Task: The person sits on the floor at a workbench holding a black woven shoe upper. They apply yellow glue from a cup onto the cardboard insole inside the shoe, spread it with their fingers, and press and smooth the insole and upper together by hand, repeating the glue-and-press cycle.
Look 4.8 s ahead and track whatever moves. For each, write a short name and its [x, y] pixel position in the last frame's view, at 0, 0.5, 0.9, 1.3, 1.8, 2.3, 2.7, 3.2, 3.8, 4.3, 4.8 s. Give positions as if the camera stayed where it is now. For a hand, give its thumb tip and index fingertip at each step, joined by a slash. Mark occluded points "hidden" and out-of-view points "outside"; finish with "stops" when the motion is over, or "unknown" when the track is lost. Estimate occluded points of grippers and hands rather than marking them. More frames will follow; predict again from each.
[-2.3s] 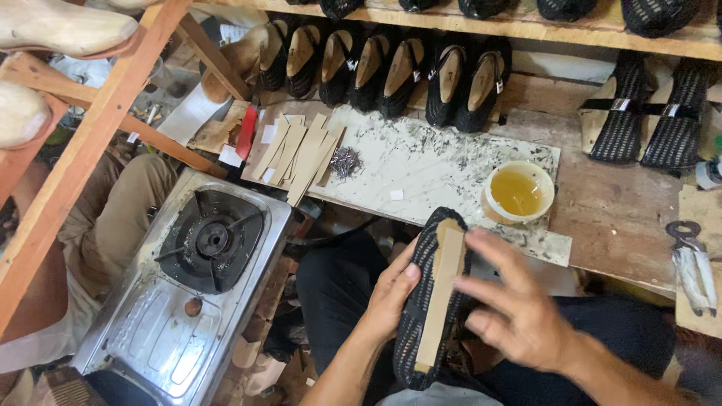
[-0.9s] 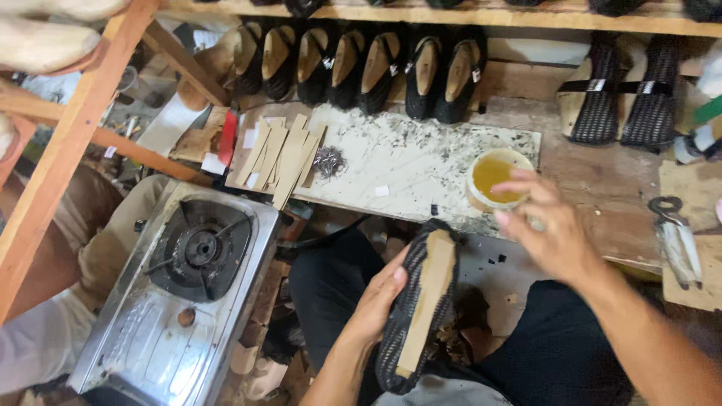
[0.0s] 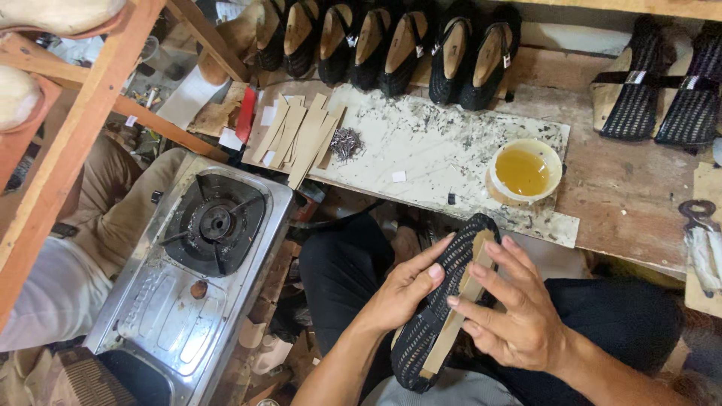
black woven shoe on a last with cardboard insole: [444, 302] [423, 304] [435, 308] [455, 310] [447, 306] [443, 301] [439, 298] [447, 288] [442, 299] [425, 282] [426, 259]
left hand: [441, 269]/[452, 241] [397, 259]/[420, 241] [415, 261]/[439, 240] [442, 264]/[464, 238] [442, 271]/[458, 238] [436, 273]/[448, 235] [424, 282]/[437, 237] [439, 277]/[450, 229] [423, 277]/[445, 235] [396, 242]/[424, 231] [403, 254]/[411, 226]
right hand: [467, 313]/[454, 295] [501, 216]/[520, 182] [516, 211]/[532, 209] [467, 297]/[466, 244] [475, 290]/[460, 270] [508, 242]/[502, 228] [513, 201]/[528, 199] [481, 254]/[471, 218] [486, 253]/[473, 224] [488, 204]/[499, 183] [501, 227]/[502, 240]

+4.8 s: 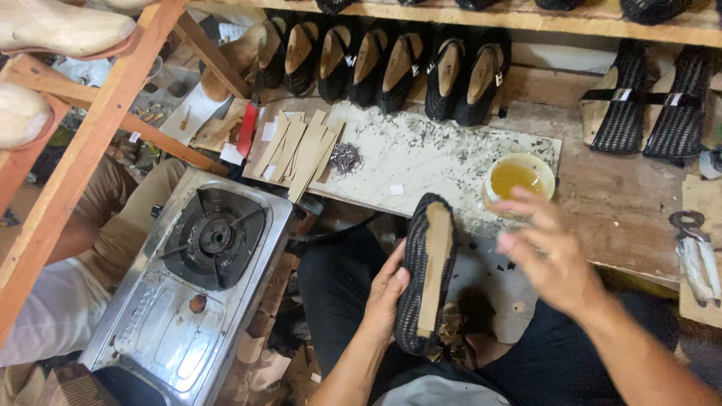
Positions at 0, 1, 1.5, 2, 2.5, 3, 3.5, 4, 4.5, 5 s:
black woven shoe on a last with cardboard insole: [426, 274] [429, 274] [437, 251] [451, 251] [449, 254] [440, 259] [449, 252] [448, 264] [445, 258] [456, 294]
left hand: [404, 269]/[411, 241] [407, 271]/[410, 240] [417, 255]/[415, 219] [431, 255]/[428, 218] [428, 247]/[433, 220] [417, 247]/[428, 223] [427, 240]/[435, 220] [429, 248]/[447, 226] [421, 252]/[428, 223] [429, 298]/[438, 253]
right hand: [499, 243]/[500, 255] [491, 219]/[513, 184] [491, 284]/[487, 277] [457, 345]/[442, 307] [452, 352]/[441, 324] [491, 219]/[510, 193] [455, 334]/[439, 308] [452, 340]/[441, 318] [458, 350]/[443, 325] [475, 311]/[460, 282]

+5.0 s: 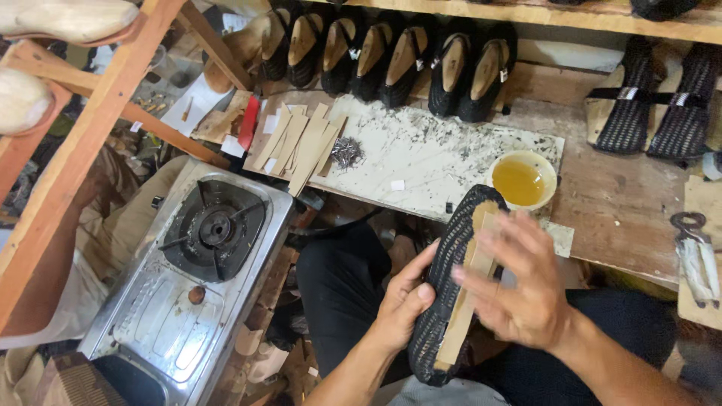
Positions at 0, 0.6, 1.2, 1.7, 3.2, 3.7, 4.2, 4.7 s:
black woven shoe on a last with cardboard insole: [456, 284] [395, 275] [426, 285] [447, 283] [452, 274] [453, 277] [437, 274] [429, 272]
left hand: [429, 287]/[439, 244] [359, 250]/[396, 232] [399, 270]/[419, 239] [422, 274]/[437, 236] [427, 267]/[436, 228] [427, 264]/[438, 229] [412, 260]/[425, 231] [401, 261]/[422, 226]
right hand: [474, 299]/[460, 271] [461, 321]/[486, 250] [504, 208]/[517, 205] [460, 278]/[452, 244] [449, 326]/[440, 277] [457, 324]/[442, 294] [472, 274]/[476, 255] [508, 210]/[522, 214]

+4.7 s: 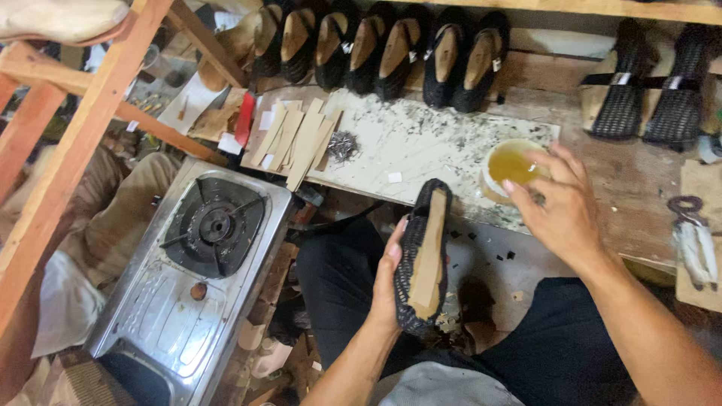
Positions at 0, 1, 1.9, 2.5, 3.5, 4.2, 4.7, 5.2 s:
black woven shoe on a last with cardboard insole: [423, 257] [444, 257] [433, 256] [437, 253] [440, 260] [433, 257] [441, 275] [413, 281]
left hand: [396, 246]/[416, 213] [418, 240]/[431, 216] [405, 230]/[436, 220] [410, 230]/[437, 216] [412, 234]/[442, 228] [409, 260]/[414, 216] [409, 296]/[423, 233] [384, 269]/[402, 241]
right hand: [499, 195]/[513, 199] [444, 334]/[424, 307] [495, 184]/[511, 176] [433, 319]/[415, 291] [439, 345]/[428, 320] [435, 339]/[423, 309] [459, 289]/[448, 263] [490, 206]/[502, 179]

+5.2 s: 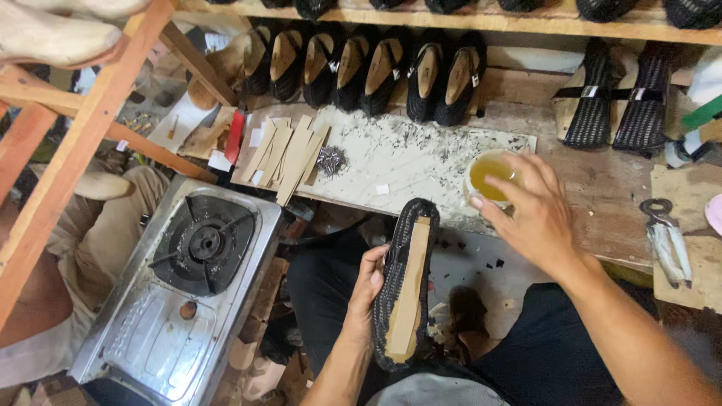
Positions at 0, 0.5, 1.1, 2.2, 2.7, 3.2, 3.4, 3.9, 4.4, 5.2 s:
black woven shoe on a last with cardboard insole: [406, 284] [411, 288] [429, 282] [409, 287] [419, 283] [419, 282] [421, 282] [420, 279] [398, 290] [420, 277]
left hand: [378, 273]/[394, 247] [390, 270]/[403, 241] [411, 274]/[418, 240] [382, 275]/[403, 242] [393, 271]/[414, 241] [397, 273]/[416, 242] [400, 270]/[415, 240] [401, 262]/[413, 235] [370, 270]/[403, 239] [394, 261]/[411, 234]
right hand: [476, 210]/[486, 184] [493, 215]/[494, 225] [448, 280]/[437, 255] [492, 210]/[506, 201] [463, 246]/[452, 222] [453, 244]/[444, 217] [453, 245]/[446, 221] [437, 270]/[431, 249] [478, 200]/[492, 182] [430, 310]/[415, 284]

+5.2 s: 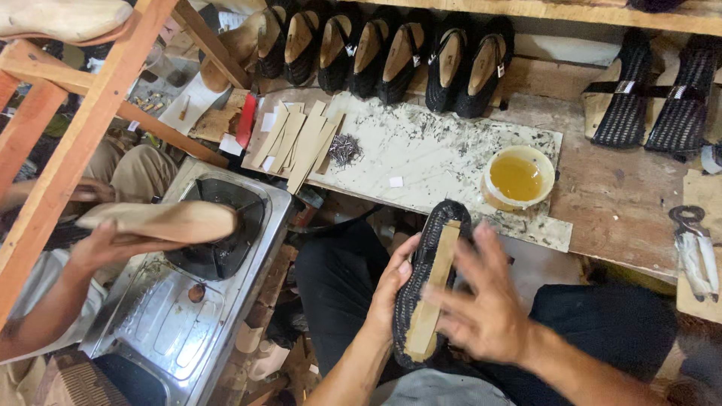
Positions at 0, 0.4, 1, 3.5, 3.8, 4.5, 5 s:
black woven shoe on a last with cardboard insole: [431, 284] [431, 286] [412, 285] hidden [546, 244] [587, 104] [588, 92]
left hand: [406, 266]/[424, 237] [410, 269]/[423, 239] [379, 268]/[408, 233] unknown
right hand: [440, 321]/[427, 293] [443, 297]/[436, 269] [502, 204]/[519, 184] [488, 392]/[506, 303] [574, 349]/[612, 284] [580, 111]/[643, 97] [577, 95]/[634, 85]

